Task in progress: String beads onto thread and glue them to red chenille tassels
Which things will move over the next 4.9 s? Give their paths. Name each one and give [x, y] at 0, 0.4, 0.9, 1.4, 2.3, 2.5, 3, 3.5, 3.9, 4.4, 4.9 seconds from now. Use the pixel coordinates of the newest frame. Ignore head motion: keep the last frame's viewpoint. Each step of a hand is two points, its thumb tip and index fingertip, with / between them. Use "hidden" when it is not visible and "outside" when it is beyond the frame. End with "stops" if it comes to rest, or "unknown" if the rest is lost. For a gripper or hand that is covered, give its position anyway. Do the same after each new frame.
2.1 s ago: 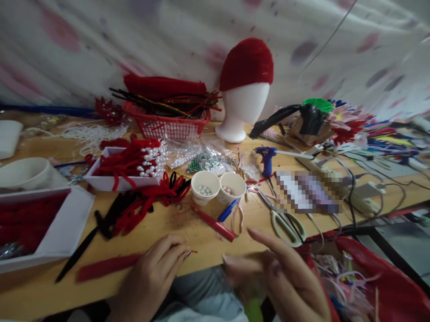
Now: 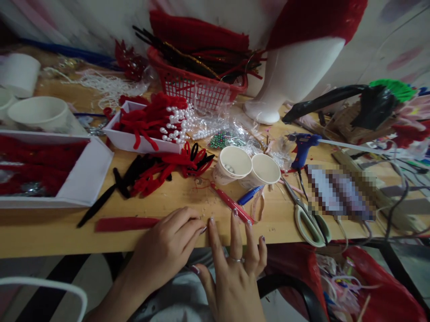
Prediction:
red tassel with thread: [134, 224] [134, 224] [134, 223] [135, 224] [139, 234] [149, 231] [157, 230] [139, 232] [139, 232] [124, 230] [267, 282]
left hand: [200, 224]/[206, 226] [198, 225]/[204, 230] [197, 225]/[204, 230] [198, 225]/[204, 230] [206, 235]/[219, 239] [219, 242]/[231, 248] [223, 256]/[239, 263] [203, 236]/[223, 240] [212, 239]/[228, 243] [179, 239]/[191, 243] [255, 277]/[247, 279]
right hand: [200, 259]/[210, 223] [196, 261]/[211, 224] [198, 258]/[209, 224] [213, 255]/[211, 228] [225, 238]/[218, 255] [235, 242]/[235, 261] [248, 251]/[244, 269] [368, 251]/[339, 276] [256, 240]/[244, 236] [420, 269]/[383, 272] [281, 307]/[256, 269]

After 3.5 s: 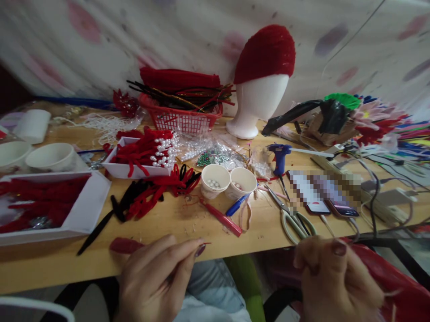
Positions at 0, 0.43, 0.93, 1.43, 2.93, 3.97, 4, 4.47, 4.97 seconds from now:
red tassel with thread: [130, 247] [130, 248] [118, 248] [227, 271] [278, 234] [272, 196] [272, 197] [276, 198] [281, 199]
left hand: [186, 247]/[201, 246] [194, 248]/[207, 249] [168, 253]/[177, 254] [217, 269]/[222, 279] [217, 187]/[224, 194] [244, 177]/[251, 188] [244, 178]/[250, 188] [242, 186]/[241, 194] unknown
right hand: [318, 240]/[305, 267] [232, 245]/[222, 242] [366, 250]/[343, 259] [228, 283]/[210, 258] [277, 219]/[265, 226] [296, 160]/[294, 163] [297, 160]/[293, 163] [291, 162]/[285, 165] [296, 159]/[287, 162]

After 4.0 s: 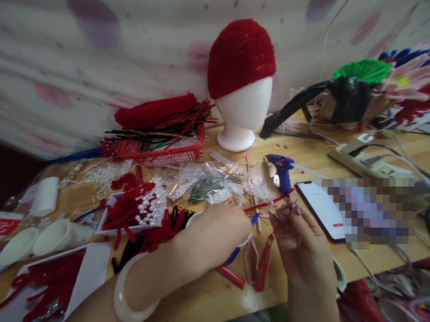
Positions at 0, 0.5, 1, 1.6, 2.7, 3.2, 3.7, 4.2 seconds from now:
red tassel with thread: [264, 262] [267, 267] [271, 277] [252, 300] hidden hidden [128, 294] hidden
large white pearl bead: hidden hidden hidden [195, 243] [132, 276] [127, 273] [98, 273] [131, 281]
right hand: [290, 207]/[290, 203] [284, 210]/[281, 204] [286, 213]/[281, 205] [330, 264]/[323, 242] unknown

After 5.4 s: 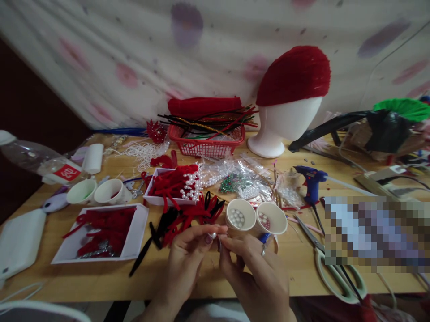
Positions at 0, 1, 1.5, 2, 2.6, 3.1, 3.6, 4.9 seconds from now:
red tassel with thread: hidden hidden hidden hidden [236, 268] [239, 287] [226, 280] hidden
large white pearl bead: [214, 235] [219, 243] [217, 240] [216, 245] [227, 249] [218, 235] [215, 250] hidden
left hand: [212, 233]/[214, 228] [220, 242]/[221, 244] [216, 240]/[219, 240] [215, 244]/[217, 249] [212, 240]/[204, 246] [188, 203]/[192, 209] [195, 222]/[192, 227] [235, 276]/[221, 279]
right hand: [227, 244]/[219, 244] [231, 246]/[219, 243] [232, 246]/[221, 242] [226, 249]/[213, 245] [230, 263]/[221, 262] [233, 255]/[217, 249] [221, 290]/[211, 267] [407, 299]/[330, 316]

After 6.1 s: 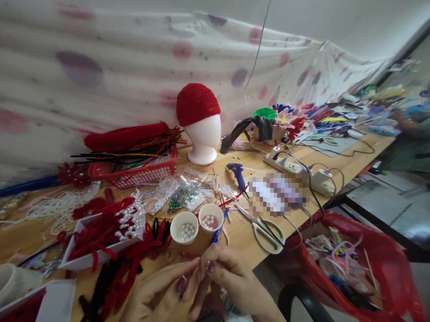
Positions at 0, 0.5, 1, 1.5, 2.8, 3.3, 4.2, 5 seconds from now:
red tassel with thread: hidden hidden [253, 266] [242, 246] [246, 243] [237, 250] hidden hidden
small white pearl bead: hidden hidden hidden hidden hidden [141, 173] [150, 251] [157, 256]
right hand: [205, 264]/[205, 280] outside [261, 228]/[248, 231] [244, 209]/[242, 212] [242, 202]/[240, 202] [238, 215]/[234, 212] [147, 264]/[144, 295] [153, 263]/[157, 290]

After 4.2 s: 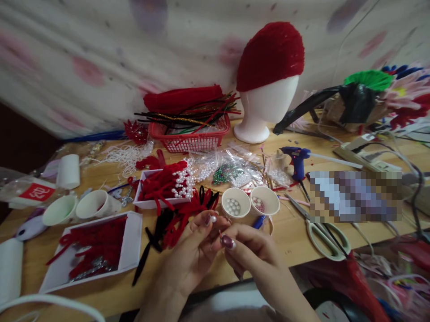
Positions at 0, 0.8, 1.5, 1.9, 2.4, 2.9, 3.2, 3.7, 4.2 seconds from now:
red tassel with thread: hidden hidden hidden hidden hidden hidden hidden [242, 265] [265, 292]
small white pearl bead: [214, 219] [222, 227] [225, 235] [226, 241] [219, 239] [222, 244] [226, 244] [232, 244] [240, 244]
left hand: [216, 218]/[214, 215] [225, 229]/[220, 222] [230, 237]/[226, 229] [228, 242]/[224, 234] [218, 237]/[215, 233] [222, 245]/[222, 247] [227, 244]/[224, 247] [215, 231]/[205, 236] [223, 206]/[208, 207]
right hand: [223, 234]/[214, 258] [227, 235]/[223, 257] [232, 245]/[227, 270] [230, 243]/[227, 263] [226, 246]/[216, 254] [231, 251]/[215, 254] [234, 252]/[218, 252] [236, 254]/[229, 258] [245, 270]/[232, 247]

